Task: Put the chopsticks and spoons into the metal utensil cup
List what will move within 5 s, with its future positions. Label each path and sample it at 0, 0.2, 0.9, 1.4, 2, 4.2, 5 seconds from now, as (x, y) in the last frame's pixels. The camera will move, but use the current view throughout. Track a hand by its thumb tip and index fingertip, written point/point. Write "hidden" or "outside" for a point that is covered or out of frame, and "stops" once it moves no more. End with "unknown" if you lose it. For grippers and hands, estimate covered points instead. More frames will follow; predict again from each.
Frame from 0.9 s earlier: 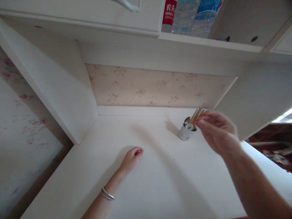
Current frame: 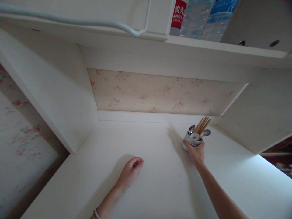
perforated metal utensil cup: (192, 142) (175, 148) (139, 182) (143, 189) (137, 195) (135, 121) (136, 123)
bunch of chopsticks and spoons: (199, 130) (178, 130) (125, 154) (126, 156) (115, 154) (108, 144) (108, 144)
left hand: (143, 162)/(144, 163) (137, 156)/(136, 151) (124, 148)/(133, 151) (126, 151)/(133, 152) (116, 142)/(117, 144) (126, 163)/(130, 158) (133, 158)/(134, 157)
right hand: (183, 140)/(196, 138) (169, 148)/(175, 142) (142, 166)/(132, 174) (148, 168)/(132, 187) (142, 179)/(130, 187) (132, 125)/(137, 118) (144, 156)/(141, 160)

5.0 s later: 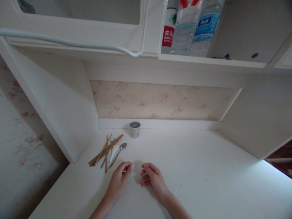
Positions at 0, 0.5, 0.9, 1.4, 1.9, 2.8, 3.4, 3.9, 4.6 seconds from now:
bunch of chopsticks and spoons: (108, 152) (108, 152) (108, 152) (108, 152) (108, 152) (108, 152) (108, 152) (110, 152) (101, 175)
wooden chopstick: (107, 154) (107, 154) (107, 154) (107, 154) (107, 154) (107, 154) (107, 154) (104, 163) (98, 180)
left hand: (133, 166)/(134, 165) (151, 173)/(153, 167) (150, 177)/(152, 169) (150, 176)/(152, 169) (151, 176)/(152, 169) (150, 176)/(152, 169) (145, 167)/(145, 161) (124, 150)/(123, 142) (117, 168)/(116, 161)
right hand: (144, 164)/(142, 168) (146, 167)/(142, 175) (144, 170)/(141, 178) (143, 171)/(141, 177) (144, 170)/(142, 177) (144, 170)/(142, 178) (146, 168)/(143, 172) (146, 167)/(144, 170) (146, 171)/(143, 173)

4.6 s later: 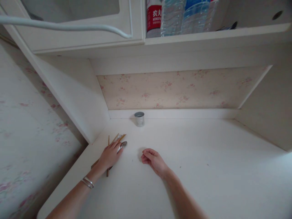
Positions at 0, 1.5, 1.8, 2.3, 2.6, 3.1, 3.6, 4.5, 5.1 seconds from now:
left hand: (123, 149)/(123, 144) (128, 151)/(129, 144) (128, 151)/(129, 143) (128, 151)/(128, 144) (128, 150)/(128, 142) (129, 151)/(130, 142) (129, 151)/(129, 144) (146, 153)/(147, 157) (144, 154)/(142, 160)
right hand: (144, 151)/(143, 154) (141, 155)/(142, 154) (141, 155)/(142, 155) (141, 155)/(141, 155) (141, 156)/(141, 155) (141, 156)/(141, 155) (141, 155)/(142, 155) (144, 154)/(145, 153) (136, 136)/(137, 130)

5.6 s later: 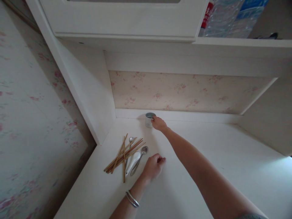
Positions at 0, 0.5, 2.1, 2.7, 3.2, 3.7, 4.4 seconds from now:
perforated metal utensil cup: (150, 120) (158, 131) (164, 148) stops
left hand: (165, 158)/(163, 164) (165, 164)/(162, 170) (172, 170)/(165, 178) (172, 169)/(165, 177) (171, 169)/(164, 177) (172, 169)/(165, 178) (128, 148)/(124, 152)
right hand: (152, 120)/(152, 118) (163, 133)/(162, 132) (225, 182)/(208, 170) (175, 170)/(170, 169) (174, 171)/(170, 170) (173, 171)/(169, 170) (176, 162)/(172, 162)

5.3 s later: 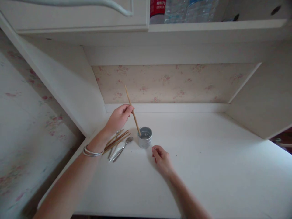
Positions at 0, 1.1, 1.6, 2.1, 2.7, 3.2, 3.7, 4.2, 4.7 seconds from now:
wooden chopstick: (133, 111) (146, 124) stops
wooden chopstick: (105, 143) (105, 143) (105, 143) (105, 143) (107, 144) (107, 142) (140, 125) (160, 120) (153, 123)
left hand: (132, 107)/(133, 111) (143, 125)/(142, 122) (149, 143)/(139, 128) (148, 145)/(144, 134) (148, 144)/(144, 132) (149, 144)/(144, 132) (149, 146)/(146, 132) (151, 148)/(149, 135) (151, 148)/(148, 135)
right hand: (153, 148)/(151, 149) (153, 149)/(151, 150) (153, 149)/(152, 151) (103, 146)/(103, 146) (103, 139)/(107, 139) (106, 135)/(106, 135) (138, 121)/(143, 116) (159, 116)/(158, 116) (151, 121)/(150, 122)

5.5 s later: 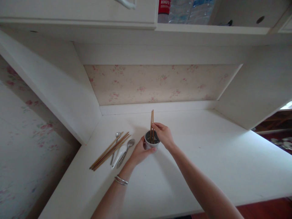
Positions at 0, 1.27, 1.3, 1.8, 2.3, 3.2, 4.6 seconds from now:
wooden chopstick: (107, 150) (107, 150) (107, 150) (107, 150) (110, 147) (141, 111) (153, 126)
left hand: (156, 149)/(151, 136) (158, 149)/(154, 136) (158, 150)/(154, 136) (140, 142)/(138, 137) (114, 145)/(113, 146) (143, 109)/(141, 109) (155, 136)/(148, 127)
right hand: (153, 124)/(151, 125) (155, 147)/(159, 132) (154, 148)/(159, 132) (153, 148)/(156, 135) stops

